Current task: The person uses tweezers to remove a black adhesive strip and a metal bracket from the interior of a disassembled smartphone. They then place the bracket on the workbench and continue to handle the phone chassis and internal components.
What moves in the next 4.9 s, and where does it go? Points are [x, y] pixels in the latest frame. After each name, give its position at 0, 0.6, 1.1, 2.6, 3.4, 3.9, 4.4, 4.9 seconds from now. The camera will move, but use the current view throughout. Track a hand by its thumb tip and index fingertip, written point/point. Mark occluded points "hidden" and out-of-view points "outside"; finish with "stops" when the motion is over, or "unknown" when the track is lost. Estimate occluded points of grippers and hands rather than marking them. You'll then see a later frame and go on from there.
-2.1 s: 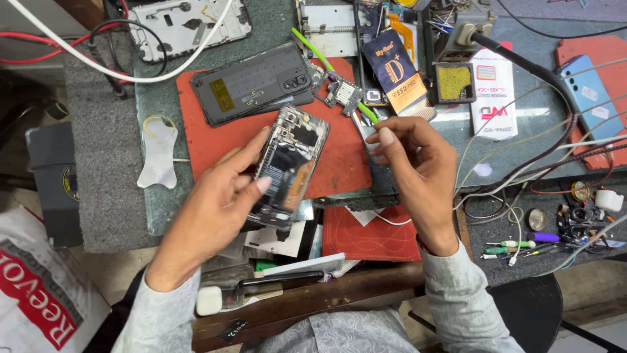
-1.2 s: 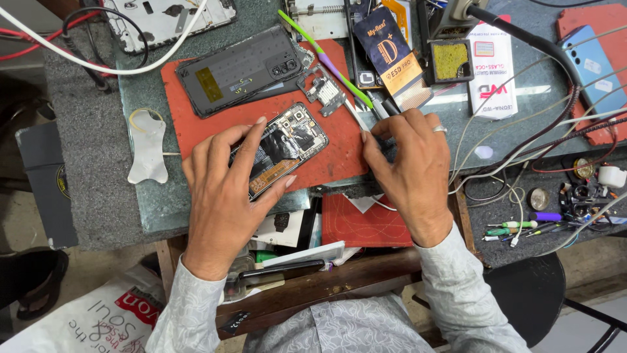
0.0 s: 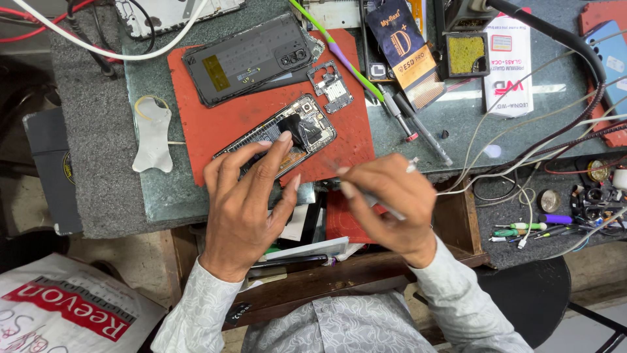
metal tweezers: [364, 189] [361, 166] [355, 180] [352, 183] [365, 164] [357, 166] [344, 179] [339, 188]
left hand: [296, 177]/[285, 134] [282, 158]/[289, 127] [314, 171]/[307, 134] [110, 175]/[90, 147] unknown
right hand: [348, 180]/[346, 172] [345, 154]/[344, 138] [345, 174]/[344, 164] [341, 186]/[335, 173] [350, 184]/[351, 162] [346, 189]/[346, 168] [347, 192]/[336, 173] [344, 186]/[330, 171]

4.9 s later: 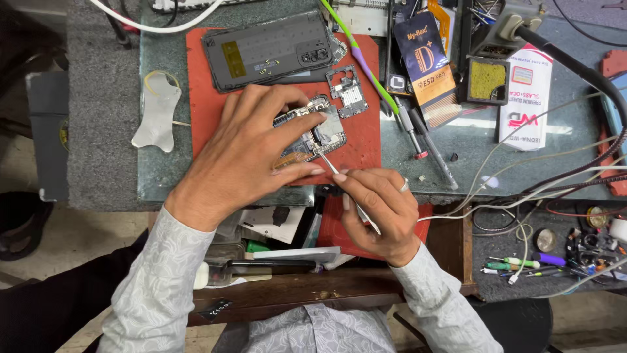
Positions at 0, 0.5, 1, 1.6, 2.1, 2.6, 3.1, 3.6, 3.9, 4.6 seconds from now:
metal tweezers: [348, 191] [344, 184] [343, 181] [337, 180] [339, 180] [337, 179] [337, 182] [368, 170] [375, 161] [351, 179]
left hand: [317, 178]/[317, 121] [322, 180]/[317, 121] [322, 178]/[315, 121] [317, 173]/[316, 122] [318, 173]/[315, 123] [319, 177]/[315, 122] [316, 175]/[313, 123] [315, 172]/[311, 142] [314, 176]/[315, 153] [309, 161]/[314, 126]
right hand: [351, 191]/[341, 174] [346, 184]/[340, 169] [343, 183]/[337, 166] [336, 192]/[327, 173] [341, 189]/[331, 170] [338, 193]/[327, 172] [337, 195]/[330, 175] [363, 184]/[364, 162] [362, 159]/[363, 138] [344, 173]/[342, 159]

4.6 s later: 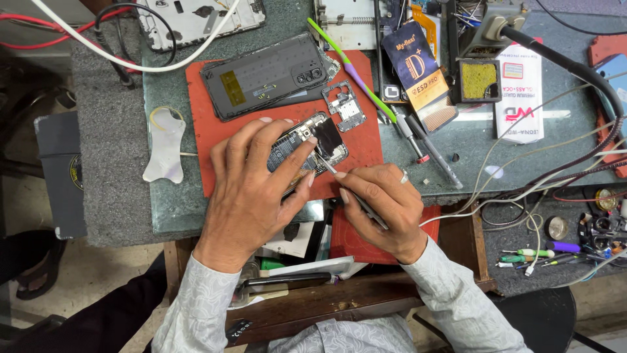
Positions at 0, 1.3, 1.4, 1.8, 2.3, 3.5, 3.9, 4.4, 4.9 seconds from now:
left hand: [309, 178]/[311, 144] [309, 179]/[298, 146] [309, 179]/[298, 150] [310, 182]/[297, 152] [308, 182]/[295, 152] [309, 181]/[296, 153] [310, 182]/[297, 154] [310, 182]/[296, 152] [297, 169]/[297, 147]
right hand: [345, 186]/[341, 174] [347, 186]/[344, 176] [345, 187]/[344, 176] [342, 190]/[337, 176] [336, 200]/[329, 179] [351, 187]/[338, 173] [342, 191]/[331, 177] [334, 198]/[326, 179] [341, 200]/[333, 179]

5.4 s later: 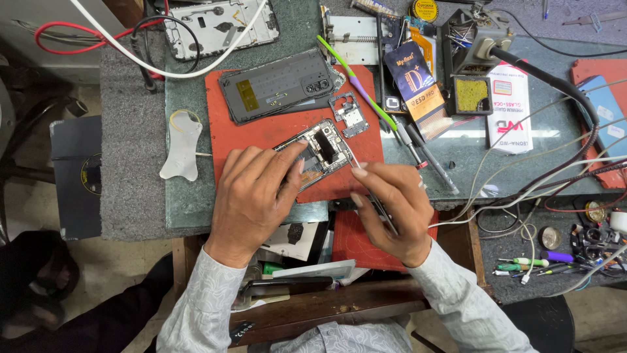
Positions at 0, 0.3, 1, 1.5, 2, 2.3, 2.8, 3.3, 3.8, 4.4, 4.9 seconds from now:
metal tweezers: [369, 189] [352, 184] [350, 186] [350, 184] [350, 176] [353, 175] [356, 174] [361, 175] [359, 166] [357, 167] [359, 172]
left hand: [299, 166]/[299, 144] [300, 170]/[302, 150] [307, 175]/[310, 143] stops
right hand: [357, 189]/[361, 170] [340, 175]/[333, 160] [339, 179]/[332, 164] [342, 181]/[334, 164] [344, 180]/[344, 165] [347, 176]/[350, 163] [348, 174]/[355, 166] [350, 173]/[357, 167] [351, 168]/[356, 161] stops

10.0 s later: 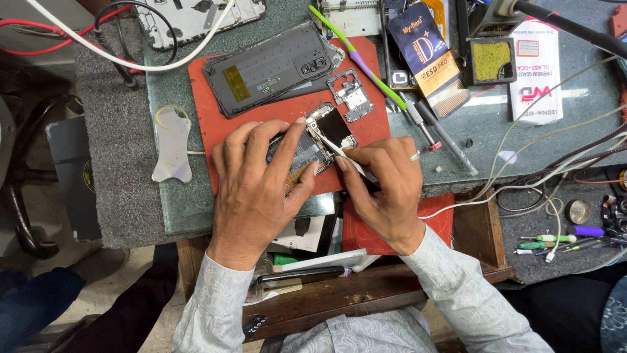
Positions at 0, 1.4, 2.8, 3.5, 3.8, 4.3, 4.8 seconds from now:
opened smartphone chassis: [302, 148] [309, 155] [314, 169] stops
metal tweezers: [353, 163] [426, 146] [380, 134] [369, 150] [345, 151] [339, 151] [338, 123]
left hand: [315, 168]/[301, 124] [327, 182]/[292, 116] [308, 176]/[293, 148] [313, 181]/[297, 160] stops
right hand: [342, 158]/[350, 153] [414, 142]/[413, 132] [351, 175]/[355, 133] [329, 136]/[325, 123] [312, 143]/[308, 127] [306, 145]/[304, 133] [307, 135]/[301, 123]

